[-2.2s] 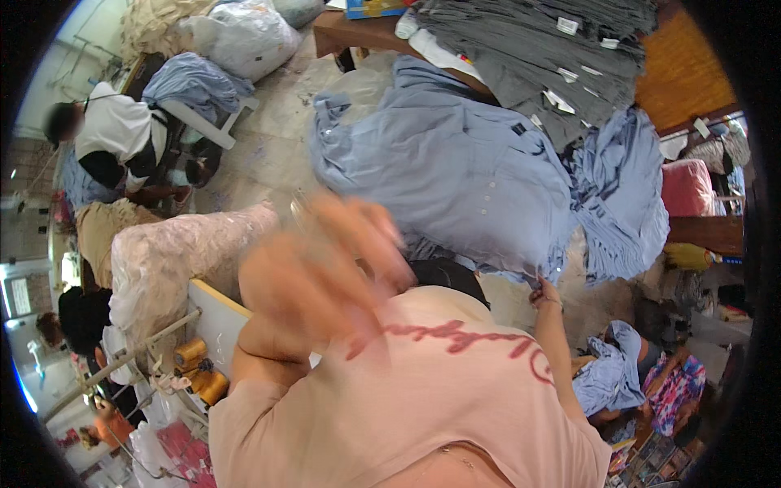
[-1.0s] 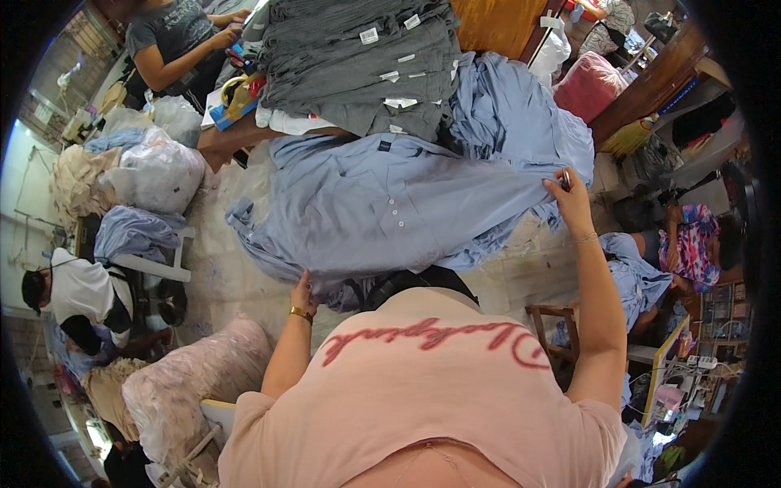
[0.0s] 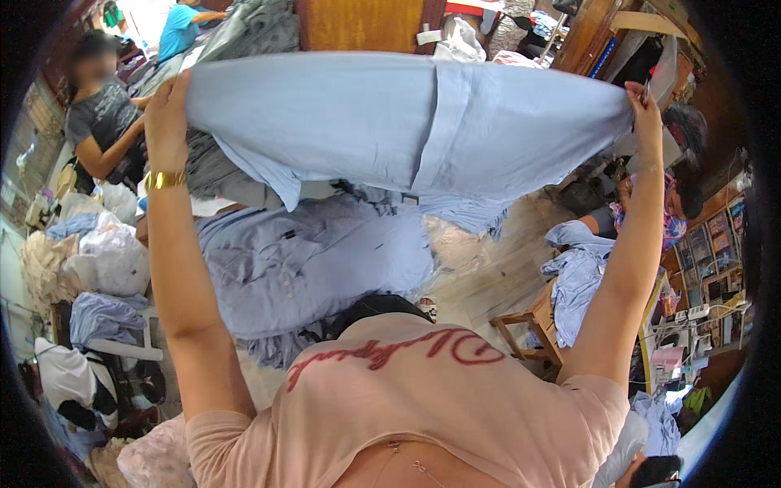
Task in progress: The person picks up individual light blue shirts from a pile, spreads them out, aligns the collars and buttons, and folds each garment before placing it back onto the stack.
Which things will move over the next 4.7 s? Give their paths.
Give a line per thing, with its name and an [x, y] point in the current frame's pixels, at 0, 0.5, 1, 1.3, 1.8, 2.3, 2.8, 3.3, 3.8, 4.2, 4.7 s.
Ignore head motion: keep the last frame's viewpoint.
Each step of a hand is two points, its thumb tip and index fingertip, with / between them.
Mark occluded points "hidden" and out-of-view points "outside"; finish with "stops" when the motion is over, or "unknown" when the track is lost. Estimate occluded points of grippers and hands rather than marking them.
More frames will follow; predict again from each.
light blue shirt: [409, 126] [496, 160] [458, 54] [433, 142] [421, 148] stops
light blue shirt: [311, 262] [311, 262] [311, 262] [311, 262] [311, 262] [311, 262] [311, 262] [311, 262] [311, 262] [311, 262] [281, 271]
small metal thread snips: [646, 90] hidden hidden hidden [556, 97] hidden hidden hidden hidden hidden [291, 292]
left hand: [180, 74]/[186, 75] [347, 82]/[346, 65] [351, 39]/[355, 33] [387, 172]/[390, 164] [389, 148]/[385, 128] [391, 210]/[382, 199] [305, 291]/[297, 280] [239, 311]/[235, 299] [245, 312]/[242, 303] [291, 281]/[287, 277] [281, 279]/[282, 281]
right hand: [628, 89]/[626, 83] [615, 103]/[608, 90] [588, 93]/[584, 86] [543, 158]/[540, 154] [555, 85]/[549, 83] [635, 121]/[628, 127] [631, 172]/[620, 178] [608, 354]/[579, 360] [577, 435]/[533, 442] [488, 371]/[445, 379] [295, 296]/[307, 289]

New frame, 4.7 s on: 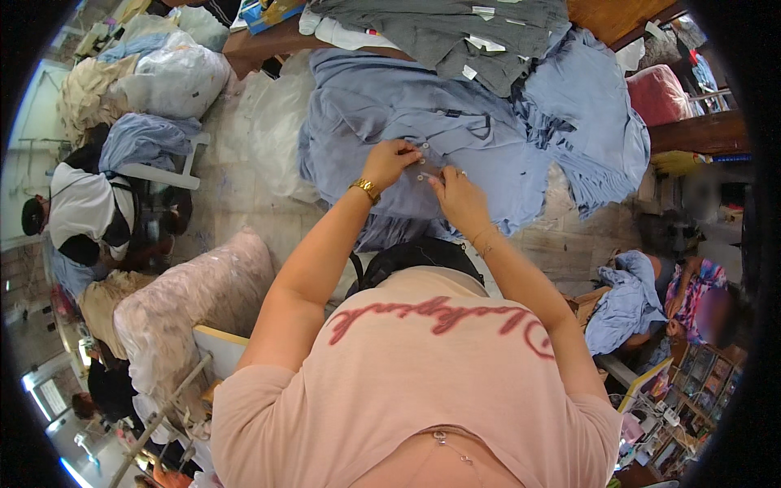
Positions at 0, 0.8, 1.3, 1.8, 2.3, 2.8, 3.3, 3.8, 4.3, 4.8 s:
light blue shirt: [421, 146] [421, 144] [421, 144] [423, 154] [423, 154] [419, 158] [428, 158] [438, 11] [437, 155] [418, 178]
small metal thread snips: [428, 176] [432, 163] [431, 166] [464, 170] [527, 195] [523, 214] [513, 211] hidden hidden hidden
left hand: [420, 155]/[416, 157] [419, 157]/[415, 155] [410, 143]/[405, 141] [426, 198]/[424, 189] [298, 251]/[292, 247] [309, 150]/[292, 149] [276, 123]/[281, 121] unknown
right hand: [433, 183]/[447, 181] [434, 169]/[449, 168] [433, 170]/[446, 167] [454, 174]/[447, 166] [519, 196]/[519, 185] [520, 212]/[519, 208] [521, 194]/[516, 198] [670, 87]/[663, 91] [563, 62]/[563, 69] [507, 130]/[509, 138]

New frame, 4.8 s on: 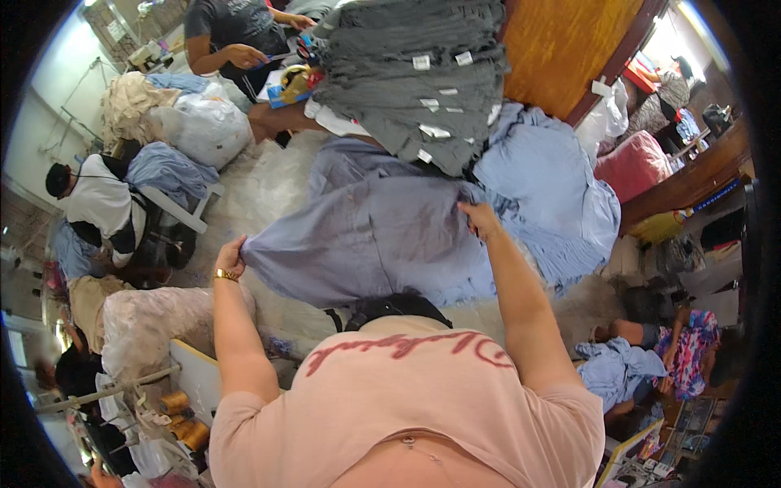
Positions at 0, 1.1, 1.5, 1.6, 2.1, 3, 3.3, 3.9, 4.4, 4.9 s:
light blue shirt: [372, 238] [362, 103] [384, 229] [383, 233] [386, 250] [373, 226] [394, 208] [584, 202] [596, 165] [572, 182]
small metal thread snips: hidden hidden [535, 284] [531, 295] [525, 309] hidden hidden [720, 232] [672, 238] hidden
left hand: [241, 234]/[245, 238] [173, 110]/[177, 100] [270, 272]/[270, 267] [273, 281]/[273, 276] [276, 297]/[273, 295] [275, 234]/[276, 233] [238, 195]/[238, 180] [509, 70]/[506, 62] [562, 138]/[567, 135] [537, 157]/[543, 136]
right hand: [461, 206]/[464, 213] [619, 127]/[621, 134] [532, 281]/[530, 278] [527, 290]/[525, 287] [517, 312]/[515, 310] [539, 279]/[536, 267] [599, 285]/[598, 268] [711, 230]/[710, 219] [668, 236]/[666, 233] [588, 226]/[586, 217]

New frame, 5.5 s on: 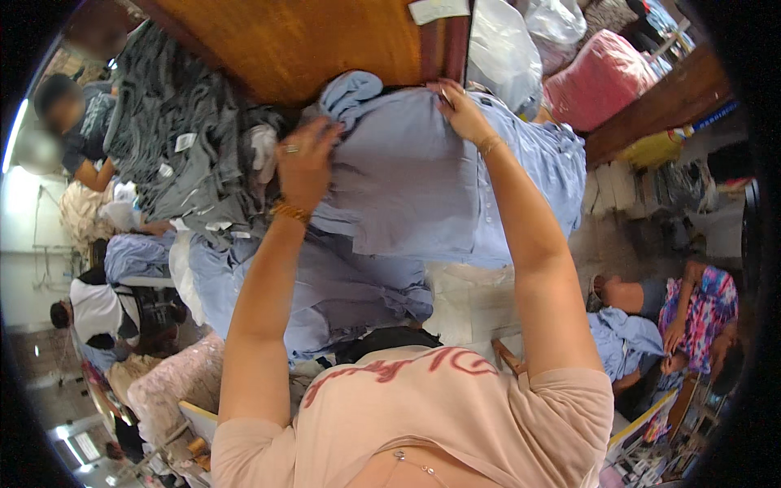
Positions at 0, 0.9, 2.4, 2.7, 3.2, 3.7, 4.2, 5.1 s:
light blue shirt: [421, 171] [371, 207] stops
light blue shirt: [323, 287] [254, 292] [232, 292] [227, 297] [227, 301] [246, 289] [240, 291] [187, 320]
small metal thread snips: hidden [356, 307] [353, 346] [342, 360] [350, 355] [357, 351] [342, 352] hidden
left hand: [314, 148]/[325, 127] [201, 299]/[203, 295] [190, 301]/[190, 296] [191, 298]/[196, 299] [186, 300]/[194, 301] [131, 423]/[101, 421] [142, 326]/[145, 317] [120, 303]/[126, 304]
right hand: [445, 97]/[437, 83] [348, 304]/[351, 306] [356, 330]/[351, 334] [345, 334]/[338, 343] [350, 339]/[345, 348] [353, 334]/[355, 336] [344, 333]/[343, 340] [313, 332]/[318, 335]

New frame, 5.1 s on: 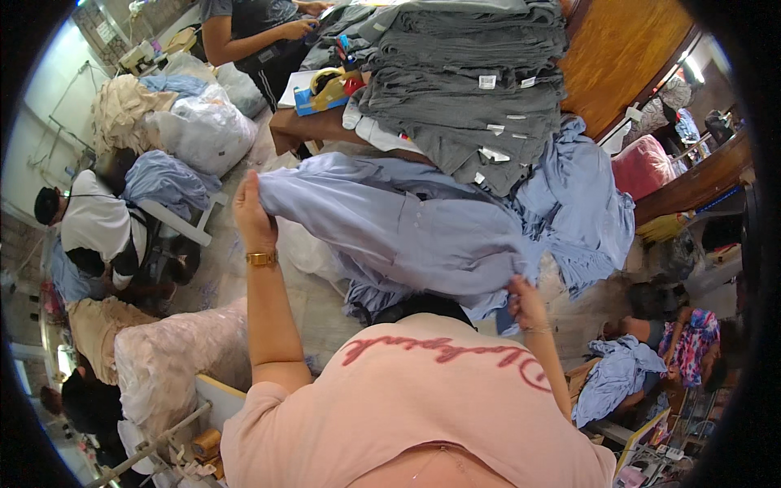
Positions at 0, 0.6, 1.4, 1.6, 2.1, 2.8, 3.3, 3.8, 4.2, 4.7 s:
light blue shirt: [403, 232] [385, 229] [426, 269] [447, 278] [412, 311] [417, 202] [413, 245] [410, 241] stops
small metal thread snips: hidden hidden hidden [622, 303] [629, 297] hidden hidden [467, 263] [467, 265] [426, 271]
left hand: [250, 177]/[262, 183] [227, 120]/[242, 111] [57, 91]/[91, 68] [41, 149]/[68, 122] [118, 187]/[115, 173] [251, 223]/[251, 221] [303, 263]/[299, 254] [408, 261]/[405, 259] stops
right hand: [516, 279]/[514, 284] [503, 275]/[503, 285] [606, 291]/[598, 303] [641, 279]/[633, 288] [644, 270]/[639, 280] [579, 263]/[575, 265] [527, 293]/[530, 288] [460, 265]/[454, 259] [460, 265]/[453, 260] [428, 273]/[434, 268]

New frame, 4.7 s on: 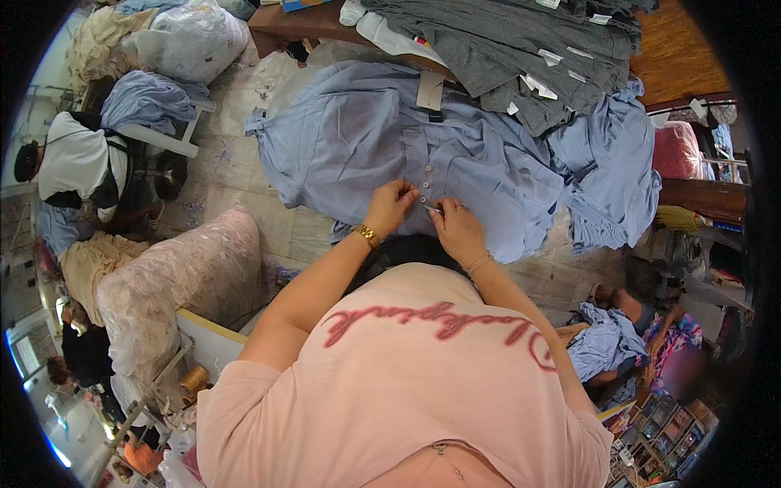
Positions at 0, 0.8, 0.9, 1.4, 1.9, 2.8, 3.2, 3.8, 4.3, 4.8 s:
small metal thread snips: [432, 207] [446, 220] [447, 218] [434, 183] [448, 192] [446, 127] [479, 147] [514, 271] [520, 288] [523, 286]
left hand: [417, 193]/[413, 194] [431, 183]/[425, 176] [431, 180]/[425, 177] [425, 177]/[419, 176] [366, 139]/[352, 124] [399, 128]/[401, 119] [390, 99]/[393, 92] [294, 197]/[281, 184] [282, 206]/[275, 203] [266, 128]/[264, 126]
right hand: [435, 211]/[443, 206] [439, 222]/[443, 211] [441, 220]/[445, 210] [436, 190]/[446, 189] [449, 193]/[453, 183] [453, 129]/[450, 123] [473, 142]/[476, 138] [519, 254]/[520, 256] [519, 271]/[523, 271] [523, 268]/[528, 268]

